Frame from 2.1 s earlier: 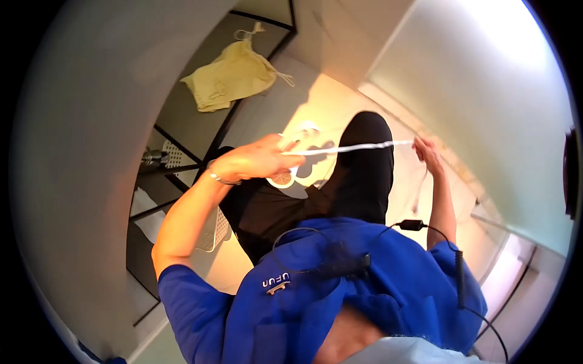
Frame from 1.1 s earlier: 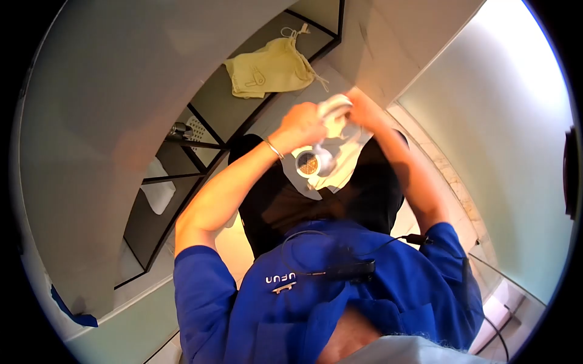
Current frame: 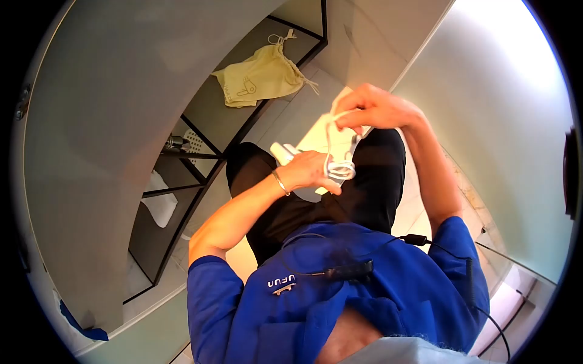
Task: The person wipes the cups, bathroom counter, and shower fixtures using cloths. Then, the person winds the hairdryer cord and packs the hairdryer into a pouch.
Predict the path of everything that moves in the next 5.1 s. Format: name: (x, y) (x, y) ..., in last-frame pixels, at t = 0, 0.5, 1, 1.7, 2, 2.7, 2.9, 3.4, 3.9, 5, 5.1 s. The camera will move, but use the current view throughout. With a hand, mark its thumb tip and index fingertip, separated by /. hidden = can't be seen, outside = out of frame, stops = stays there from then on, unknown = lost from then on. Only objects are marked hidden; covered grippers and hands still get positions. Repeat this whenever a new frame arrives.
white hairdryer with cord: (296, 157) (296, 151) (318, 176) (307, 167) (309, 166) (316, 177) (315, 173) (302, 159) (298, 174) (330, 147) (318, 142)
left hand: (336, 185)/(325, 166) (318, 127)/(305, 125) (309, 116)/(294, 108) (306, 141)/(300, 124) (330, 150)/(314, 136) (336, 160)/(335, 151) (311, 124)/(305, 115) (312, 139)/(311, 139) (314, 136)/(312, 129) (326, 151)/(322, 107) (339, 156)/(330, 107)
right hand: (340, 120)/(344, 129) (350, 149)/(355, 149) (315, 136)/(318, 149) (330, 159)/(332, 157) (324, 118)/(323, 119) (328, 133)/(327, 130) (321, 142)/(318, 148) (317, 138)/(314, 132) (316, 126)/(321, 124) (332, 131)/(319, 143) (323, 139)/(309, 146)

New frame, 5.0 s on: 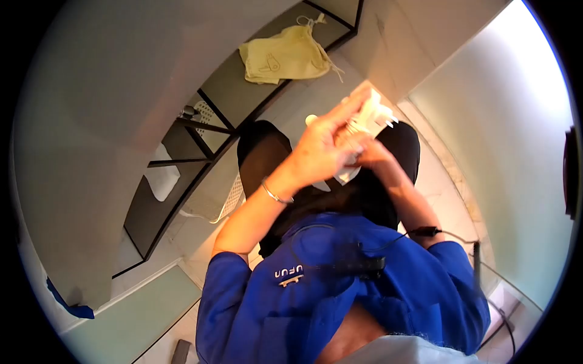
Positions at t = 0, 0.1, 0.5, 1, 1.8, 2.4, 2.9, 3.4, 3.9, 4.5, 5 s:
white hairdryer with cord: (357, 136) (347, 129) (319, 119) (282, 137) (275, 118) (284, 128) (254, 87) (249, 85) (268, 84) (261, 83) (259, 79)
yellow drawstring pouch: (285, 56) (285, 56) (285, 56) (286, 59) (258, 79) (260, 86) (274, 67) (241, 48) stops
white hairdryer nozzle: hidden hidden hidden hidden hidden hidden hidden (308, 79) (298, 94) (290, 90) (293, 92)
left hand: (364, 139)/(365, 94) (377, 146)/(375, 95) (312, 124)/(301, 105) (261, 155)/(273, 140) (251, 138)/(264, 124) (263, 157)/(274, 129) (227, 92)/(238, 87) (214, 85)/(227, 78) (242, 93)/(246, 86) (248, 93)/(250, 88) (255, 89)/(248, 81)
right hand: (356, 120)/(339, 131) (347, 127)/(330, 133) (328, 120)/(327, 108) (312, 53)/(317, 53) (273, 91)/(270, 90) (264, 83)/(259, 68) (273, 86)/(270, 75) (322, 66)/(307, 69) (299, 70)/(280, 74) (291, 68)/(287, 68) (299, 64)/(279, 70)

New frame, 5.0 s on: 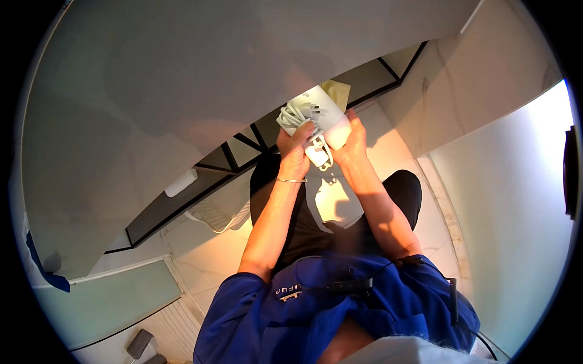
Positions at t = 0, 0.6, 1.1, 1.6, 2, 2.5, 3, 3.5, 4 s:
white hairdryer with cord: (312, 112) (295, 143) (280, 149) (299, 154) (283, 177) (278, 200) (287, 193) (288, 188) (292, 186)
yellow drawstring pouch: (337, 94) (337, 94) (337, 94) (337, 94) (337, 94) (337, 94) (371, 119) (324, 102) (328, 97)
white hairdryer nozzle: (338, 133) (316, 164) (305, 170) (318, 184) (303, 205) (298, 229) (304, 222) (306, 218) (308, 218)
left hand: (309, 123)/(301, 111) (275, 162)/(297, 152) (262, 177)/(282, 156) (273, 192)/(292, 165) (264, 208)/(283, 184) (256, 230)/(273, 204) (264, 224)/(277, 197) (268, 220)/(281, 200) (267, 218)/(282, 198)
right hand: (352, 108)/(330, 107) (326, 156)/(326, 150) (315, 170)/(313, 150) (331, 183)/(329, 168) (332, 177)/(323, 175) (330, 187)/(333, 179) (377, 90)/(365, 85) (369, 65)/(369, 61) (321, 97)/(324, 89)

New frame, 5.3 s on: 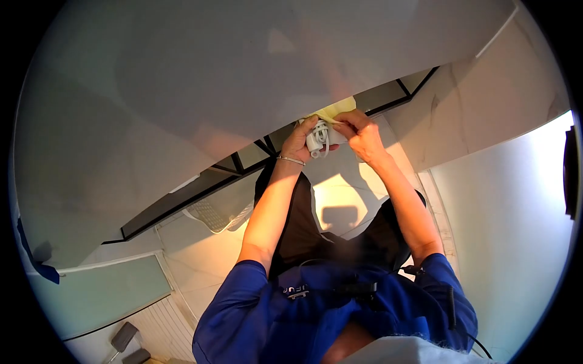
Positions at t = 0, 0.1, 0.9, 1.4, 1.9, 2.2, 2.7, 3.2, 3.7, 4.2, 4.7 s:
white hairdryer with cord: (323, 136) (319, 137) (317, 119) (319, 120) (320, 120) (320, 116) hidden hidden hidden hidden hidden
yellow drawstring pouch: (334, 109) (333, 109) (328, 112) (309, 124) (319, 112) (322, 110) (329, 111) (323, 117) (325, 114) (331, 114) (336, 119)
left hand: (314, 117)/(324, 115) (312, 114)/(324, 114) (294, 119)/(285, 116) (323, 161)/(320, 153) (301, 117)/(290, 109) (306, 104)/(303, 104) (321, 109)/(316, 111) (319, 149)/(308, 145) (327, 144)/(327, 147) (242, 173)/(249, 178) (384, 234)/(380, 228)
right hand: (337, 126)/(338, 120) (329, 131)/(331, 121) (319, 131)/(322, 108) (309, 119)/(312, 96) (326, 126)/(327, 111) (327, 119)/(331, 107) (327, 109)/(342, 97) (345, 118)/(343, 104) (357, 126)/(358, 122) (387, 111)/(384, 111) (365, 163)/(355, 164)

